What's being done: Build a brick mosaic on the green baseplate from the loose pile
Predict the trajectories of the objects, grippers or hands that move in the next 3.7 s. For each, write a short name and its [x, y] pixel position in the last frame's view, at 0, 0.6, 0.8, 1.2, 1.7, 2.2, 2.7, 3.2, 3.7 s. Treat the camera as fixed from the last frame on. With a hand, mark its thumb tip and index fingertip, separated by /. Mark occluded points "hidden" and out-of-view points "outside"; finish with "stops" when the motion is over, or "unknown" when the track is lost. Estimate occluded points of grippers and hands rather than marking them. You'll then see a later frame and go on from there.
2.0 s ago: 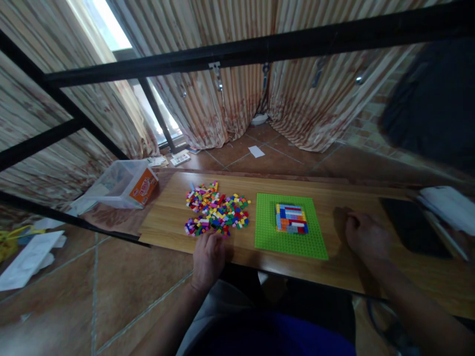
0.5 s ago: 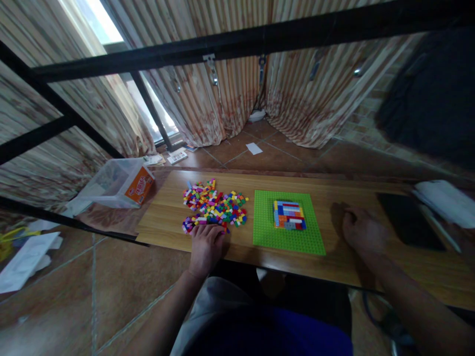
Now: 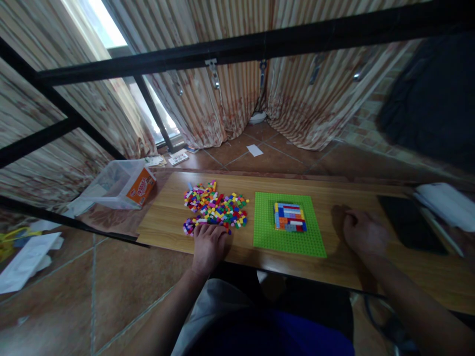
left hand: [226, 232]/[228, 232] [235, 224]/[237, 220] [239, 219]/[243, 212] [247, 200]/[248, 201] [282, 217]/[283, 219] [290, 221]/[292, 223] [289, 219]/[291, 223] [287, 228]/[293, 225] [256, 248]/[264, 237]

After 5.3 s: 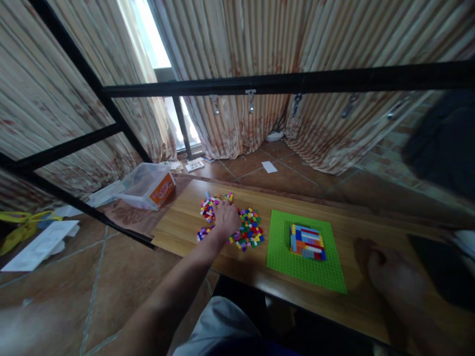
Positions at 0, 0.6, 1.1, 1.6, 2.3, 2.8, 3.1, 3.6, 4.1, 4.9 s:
long red brick: hidden hidden [306, 245] [322, 249] [324, 248] [315, 244] stops
left hand: [234, 214]/[234, 212] [251, 217]/[252, 215] [292, 247]/[301, 249] [313, 251]/[314, 254] [312, 251]/[311, 253] [304, 265]/[312, 250] [302, 267]/[312, 249] [302, 267]/[312, 248] [304, 264]/[312, 249] [283, 272]/[294, 255]

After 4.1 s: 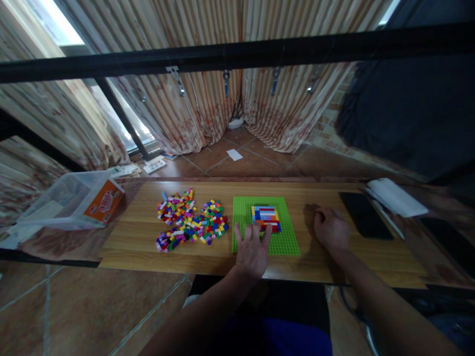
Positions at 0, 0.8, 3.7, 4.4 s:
left hand: [264, 242]/[270, 227] [246, 256]/[254, 237] [180, 214]/[180, 209] [244, 234]/[246, 231]

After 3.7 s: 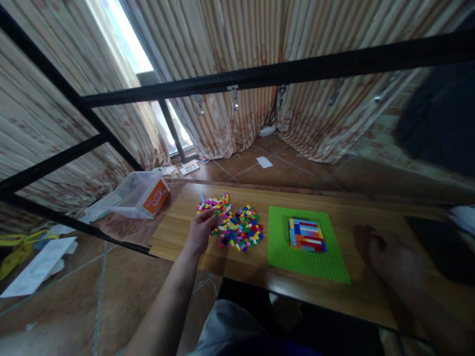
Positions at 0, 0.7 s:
left hand: [220, 216]/[218, 211] [283, 246]/[285, 242]

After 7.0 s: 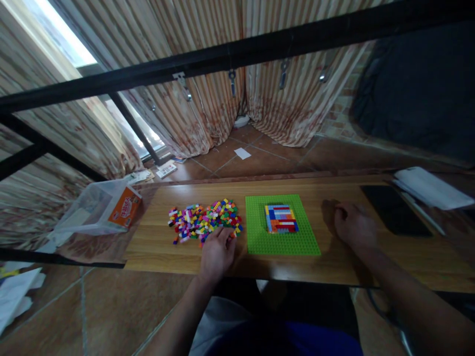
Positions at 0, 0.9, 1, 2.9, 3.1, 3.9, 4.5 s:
left hand: [233, 238]/[236, 233] [173, 241]/[172, 230] [169, 240]/[166, 229] [174, 232]/[173, 222] stops

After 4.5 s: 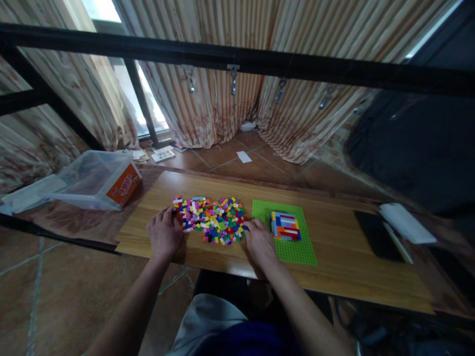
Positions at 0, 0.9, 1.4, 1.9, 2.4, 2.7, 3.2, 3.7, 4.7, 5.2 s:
small blue brick: [244, 227] [249, 236] [242, 229] hidden hidden hidden hidden hidden hidden hidden
right hand: [247, 231]/[242, 228] [252, 239]/[246, 233] [246, 234]/[239, 227] [234, 237]/[230, 231] [237, 235]/[232, 231] [242, 233]/[235, 229] [225, 232]/[221, 223] [240, 229]/[240, 224] [233, 213]/[231, 213] [236, 216]/[233, 215]

